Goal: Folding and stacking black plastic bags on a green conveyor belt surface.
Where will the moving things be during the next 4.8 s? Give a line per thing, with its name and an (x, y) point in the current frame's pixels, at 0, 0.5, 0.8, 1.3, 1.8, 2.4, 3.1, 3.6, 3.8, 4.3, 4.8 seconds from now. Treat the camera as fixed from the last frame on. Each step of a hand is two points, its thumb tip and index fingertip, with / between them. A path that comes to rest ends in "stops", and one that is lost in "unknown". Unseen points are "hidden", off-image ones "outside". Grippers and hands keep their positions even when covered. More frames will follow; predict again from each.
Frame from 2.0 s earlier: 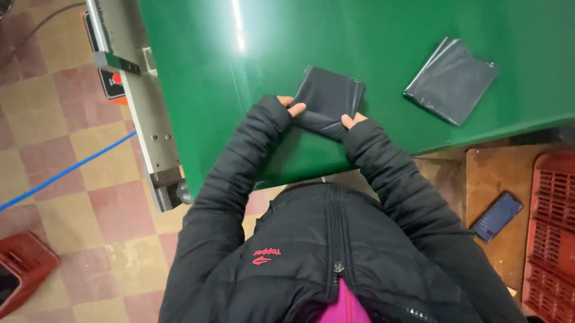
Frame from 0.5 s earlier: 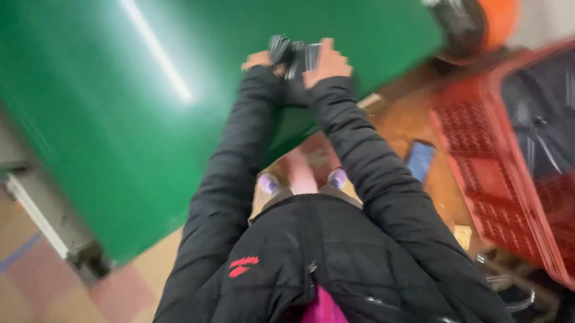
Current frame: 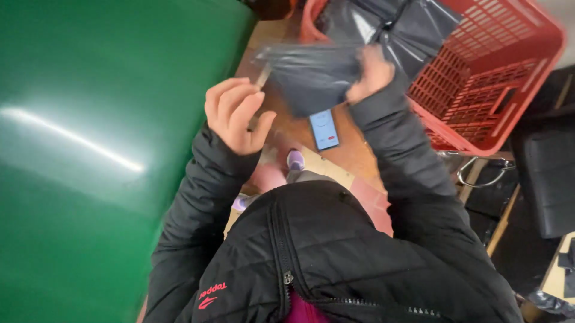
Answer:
black plastic bag: (310, 77) (399, 59) (402, 37) (411, 19) (358, 67) stops
black plastic bag: hidden hidden hidden hidden (137, 85) (131, 110) (118, 80) (101, 71) (91, 76) (100, 97) (106, 96)
left hand: (267, 107)/(259, 94) (273, 118)/(265, 104) (253, 120)/(243, 106) (208, 154)/(196, 145) (200, 149)/(178, 128) (171, 174)/(167, 169) (35, 93)/(33, 94) (35, 85)/(15, 83) (77, 89)/(84, 76) (84, 141)/(83, 127) (148, 141)/(146, 136)
right hand: (347, 76)/(347, 49) (419, 76)/(427, 68) (402, 61)/(416, 41) (394, 64)/(404, 49) (257, 79)/(265, 64) (233, 68)/(230, 46) (101, 1)/outside (92, 10)/outside (74, 21)/(60, 8) (144, 72)/(133, 73) (151, 135)/(131, 134)

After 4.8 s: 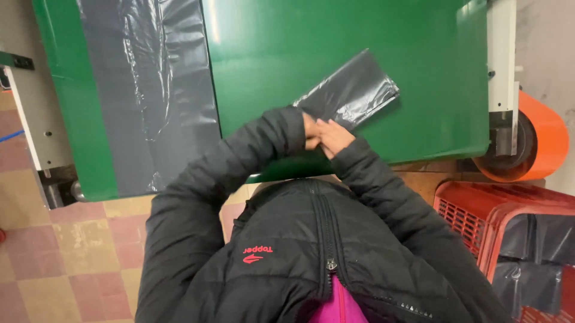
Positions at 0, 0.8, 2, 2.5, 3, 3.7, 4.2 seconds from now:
black plastic bag: (346, 97) (359, 88) (366, 76) stops
black plastic bag: (151, 94) (151, 94) (207, 58) (216, 58) (217, 68) (239, 92) (258, 91)
left hand: (314, 140)/(313, 133) (293, 121)/(281, 100) (148, 20)/(146, 18) (158, 9)/(146, 1) (152, 41)/(187, 41) (217, 134)/(217, 131) (228, 84)/(216, 83)
right hand: (323, 141)/(316, 127) (352, 131)/(362, 119) (244, 21)/(249, 16) (239, 9)/outside (251, 67)/(240, 59) (229, 134)/(216, 117) (277, 109)/(276, 111)

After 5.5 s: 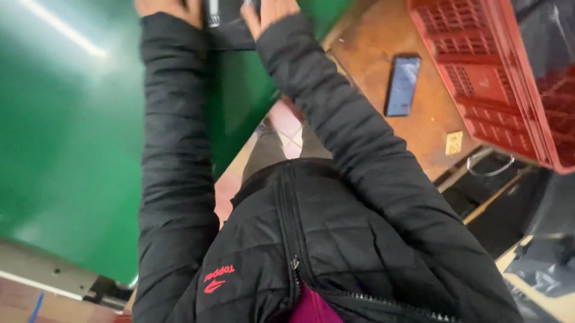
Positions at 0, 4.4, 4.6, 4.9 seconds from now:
black plastic bag: (230, 22) (562, 37) (562, 37) hidden
left hand: outside (274, 101)/(280, 91) (280, 122)/(279, 110) (241, 120)/(237, 106)

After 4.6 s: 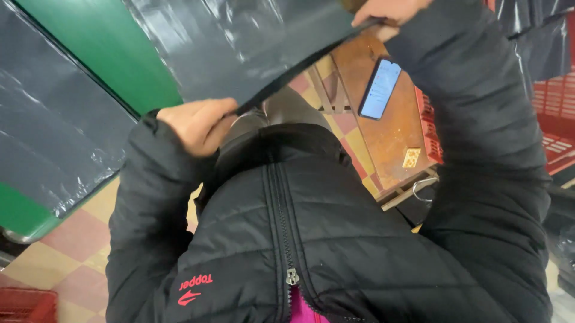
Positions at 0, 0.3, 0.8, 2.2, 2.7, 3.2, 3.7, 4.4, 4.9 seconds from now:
black plastic bag: (252, 43) (243, 41) (223, 10) outside (223, 11) (221, 7) (224, 16) outside outside
black plastic bag: (56, 117) (56, 117) (56, 117) (56, 117) (56, 117) (56, 117) (56, 117) (135, 71) (169, 21)
left hand: (234, 116)/(232, 102) (192, 108)/(188, 91) (161, 15)/(144, 3) (193, 24)/(163, 4) (236, 77)/(204, 33) (233, 55)/(238, 53) (203, 54)/(187, 54) (177, 141)/(165, 131) outside

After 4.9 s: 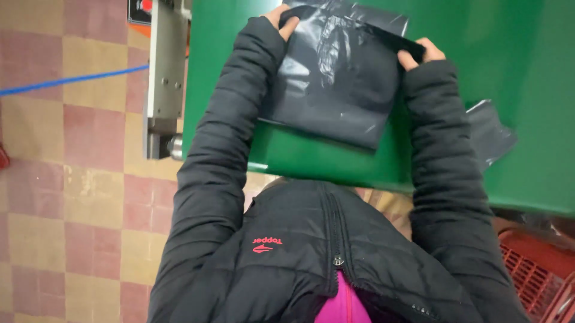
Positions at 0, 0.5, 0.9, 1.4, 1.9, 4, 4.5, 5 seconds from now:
black plastic bag: (334, 76) (337, 73) (314, 101) (307, 120) (302, 110) hidden hidden outside
left hand: (297, 21)/(290, 10) (304, 37)/(293, 19) (235, 60)/(277, 62) (263, 149)/(263, 142) (277, 93)/(278, 98) (442, 161)/(450, 147) (406, 145)/(413, 129) (372, 125)/(388, 95)
right hand: (398, 55)/(407, 54) (375, 45)/(391, 24) (359, 118)/(355, 116) (317, 148)/(311, 131) (316, 131)/(310, 119) unknown

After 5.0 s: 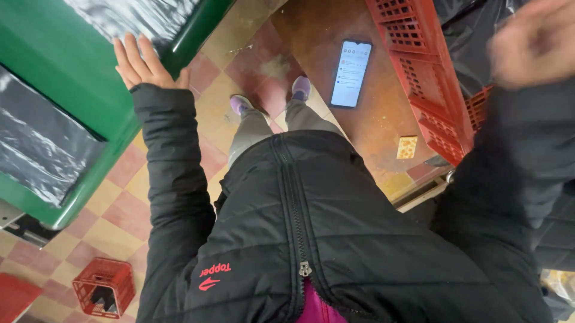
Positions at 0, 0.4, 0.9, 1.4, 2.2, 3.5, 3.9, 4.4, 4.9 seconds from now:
black plastic bag: (139, 18) (149, 25) (197, 11) outside outside outside outside outside outside
black plastic bag: (43, 139) (43, 139) (43, 139) (43, 139) (43, 139) (43, 139) (43, 139) (12, 65) outside
left hand: (186, 73)/(143, 41) (180, 67)/(160, 47) (184, 82)/(184, 74) outside outside outside/(222, 19) (175, 1)/(164, 6) (160, 122)/(113, 100) (61, 87)/(60, 80)
right hand: (457, 81)/(452, 73) (365, 90)/(370, 70) (312, 48)/(326, 5) outside outside (255, 11)/(245, 11) outside (194, 90)/(151, 73) (168, 1)/outside

